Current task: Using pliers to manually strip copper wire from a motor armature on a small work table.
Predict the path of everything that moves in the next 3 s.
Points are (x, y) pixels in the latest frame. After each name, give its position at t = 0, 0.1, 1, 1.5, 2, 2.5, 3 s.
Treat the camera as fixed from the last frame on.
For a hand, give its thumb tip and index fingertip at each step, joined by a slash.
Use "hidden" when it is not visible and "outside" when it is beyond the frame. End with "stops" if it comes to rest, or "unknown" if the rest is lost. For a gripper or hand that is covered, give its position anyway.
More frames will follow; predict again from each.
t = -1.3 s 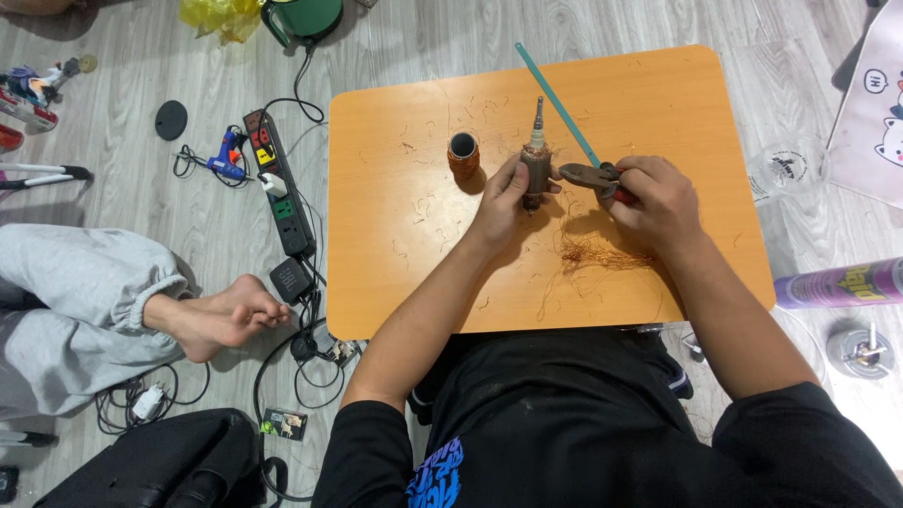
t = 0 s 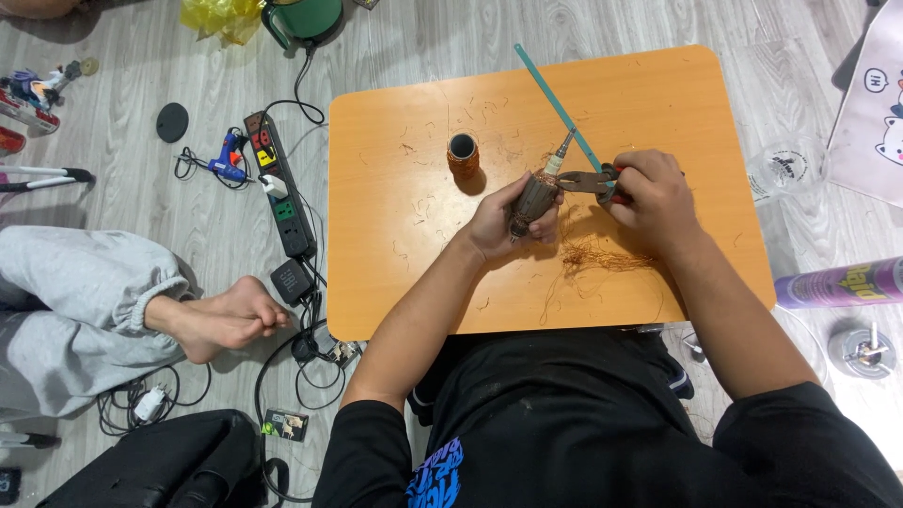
red-handled pliers: (598, 183) (597, 184) (594, 185) (594, 185) (595, 185) (607, 182) (634, 150)
left hand: (522, 172)/(562, 199) (521, 171)/(560, 198) (526, 172)/(554, 190) (530, 175)/(558, 177) (529, 174)/(553, 180) (524, 174)/(560, 199) (545, 194)/(525, 185)
right hand: (614, 190)/(627, 197) (616, 190)/(628, 196) (622, 192)/(629, 198) (618, 194)/(627, 199) (615, 195)/(626, 201) (607, 185)/(630, 201) (642, 174)/(664, 177)

